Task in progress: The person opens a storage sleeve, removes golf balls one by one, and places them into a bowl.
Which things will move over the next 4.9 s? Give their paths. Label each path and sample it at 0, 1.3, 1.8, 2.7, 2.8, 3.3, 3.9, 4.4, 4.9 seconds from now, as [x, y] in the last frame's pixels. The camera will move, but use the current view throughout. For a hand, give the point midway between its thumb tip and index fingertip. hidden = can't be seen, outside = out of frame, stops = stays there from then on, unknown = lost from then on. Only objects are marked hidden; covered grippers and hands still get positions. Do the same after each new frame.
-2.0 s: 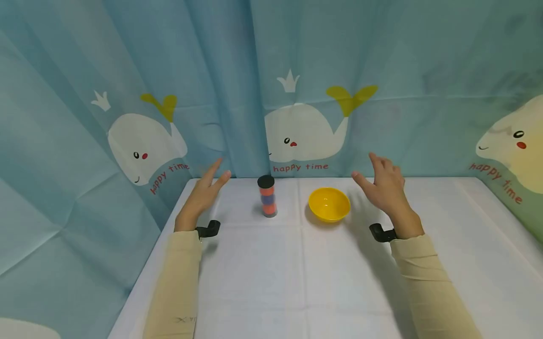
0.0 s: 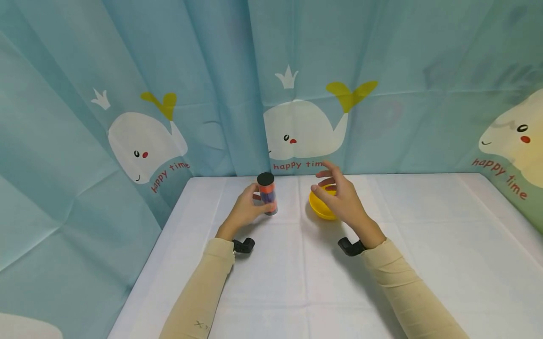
clear plastic storage sleeve: [268, 196] [281, 196] [286, 199] stops
black round cap: [266, 178] [290, 182] [302, 188] [309, 190] stops
orange golf ball: [266, 188] [285, 190] [293, 193] [300, 193] stops
blue golf ball: [268, 198] [279, 199] [284, 201] [288, 199] [288, 198] stops
orange golf ball: [269, 207] [274, 206] [274, 206] [276, 203] [277, 202] [276, 200] stops
left hand: [270, 197] [283, 200] [287, 203] [290, 201] stops
right hand: [317, 174] [302, 186] [300, 188] [305, 191] stops

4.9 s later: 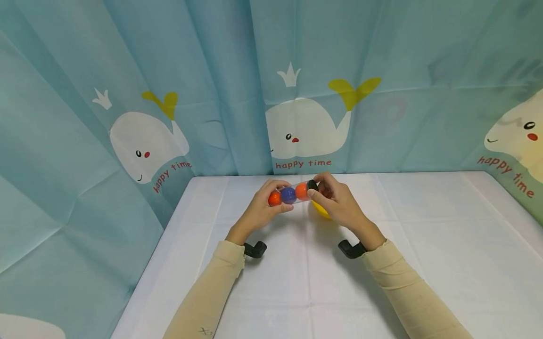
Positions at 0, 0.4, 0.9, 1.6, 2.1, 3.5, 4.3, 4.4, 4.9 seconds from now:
clear plastic storage sleeve: [289, 195] [288, 196] [287, 197] [286, 198] [286, 199] [273, 186] stops
black round cap: [312, 187] [312, 188] [311, 189] [310, 190] [309, 191] [308, 192] [299, 204] [297, 206] [295, 209]
orange golf ball: [302, 191] [301, 192] [301, 193] [299, 195] [299, 196] [285, 181] stops
blue golf ball: [288, 195] [287, 197] [286, 198] [286, 199] [285, 200] [270, 187] stops
orange golf ball: [275, 198] [274, 200] [273, 200] [272, 201] [272, 203] [258, 192] stops
left hand: [292, 197] [291, 199] [290, 199] [289, 201] [289, 202] [273, 187] stops
right hand: [310, 189] [309, 190] [309, 192] [307, 192] [307, 192] [308, 194] [297, 207] [296, 208] [294, 212]

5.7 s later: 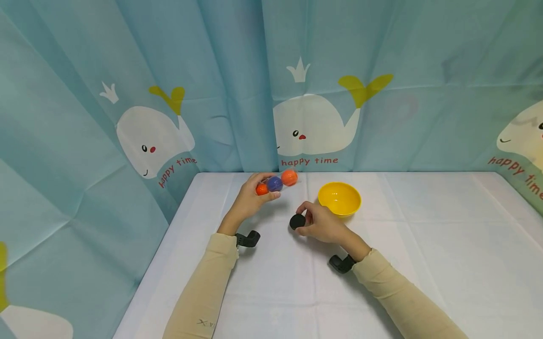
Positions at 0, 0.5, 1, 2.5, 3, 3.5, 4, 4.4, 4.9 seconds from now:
clear plastic storage sleeve: [277, 183] [278, 184] [279, 184] [296, 184] [304, 183] [304, 185] stops
orange golf ball: [289, 177] [290, 178] [291, 179] [309, 181] [318, 182] [318, 185] [317, 188] [325, 189] [324, 189]
blue golf ball: [275, 184] [276, 185] [276, 185] [293, 185] [301, 183] [301, 185] [299, 187] [306, 187] [306, 188]
orange golf ball: [262, 188] [263, 189] [263, 190] [279, 187] [287, 185] stops
left hand: [278, 184] [279, 184] [280, 185] [296, 185] [304, 185] [304, 187] stops
right hand: [297, 225] [299, 230] [298, 226] [331, 186] [332, 185] [327, 189] stops

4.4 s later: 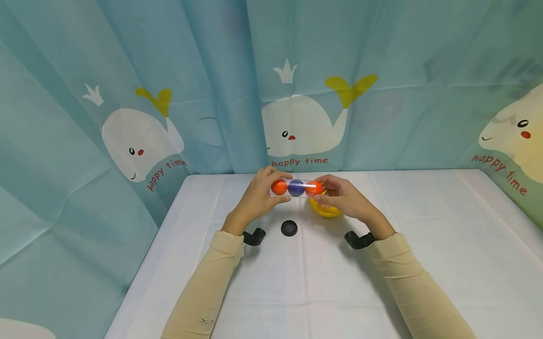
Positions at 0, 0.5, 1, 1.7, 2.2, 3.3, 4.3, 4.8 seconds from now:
orange golf ball: [314, 189] [315, 189] [320, 189] [321, 189] [328, 186] [334, 185] [332, 193] [332, 195]
blue golf ball: [296, 187] [296, 188] [301, 187] [300, 186] [303, 187] [301, 185] [285, 186] [286, 187]
right hand: [313, 192] [314, 191] [315, 192] [319, 192] [325, 188] [333, 187] [333, 194] [332, 196]

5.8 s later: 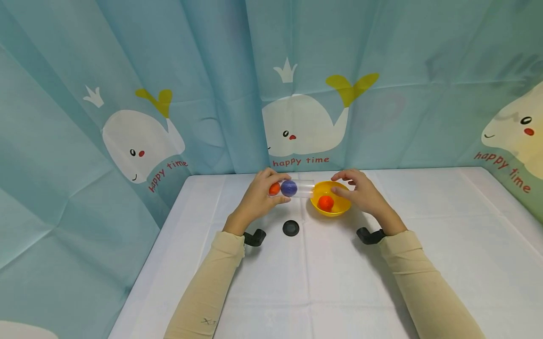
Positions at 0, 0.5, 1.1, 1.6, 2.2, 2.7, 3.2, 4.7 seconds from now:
blue golf ball: [288, 188] [302, 189] [317, 189] [320, 189] [322, 188] [332, 184] [339, 182] [340, 195]
orange golf ball: [274, 188] [285, 187] [299, 188] stops
right hand: [332, 185] [315, 190] [315, 191] [317, 191] [320, 190] [330, 186] [338, 184] [340, 194]

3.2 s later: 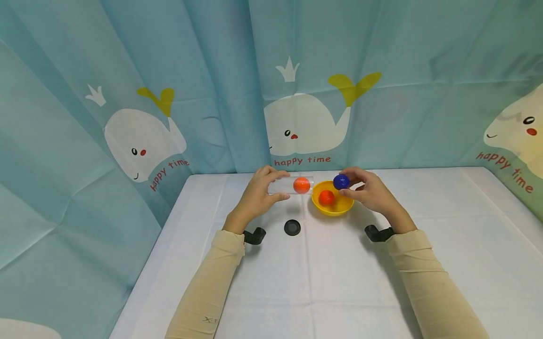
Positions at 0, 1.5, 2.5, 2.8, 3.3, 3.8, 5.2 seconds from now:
blue golf ball: [341, 182] [342, 195] [338, 204] [338, 204] [338, 204] hidden hidden
orange golf ball: [301, 185] [300, 185] [291, 185] [288, 186] [293, 186] [301, 186] [307, 187]
right hand: [340, 183] [342, 194] [341, 184] [333, 186] [321, 190] [317, 190] [315, 191]

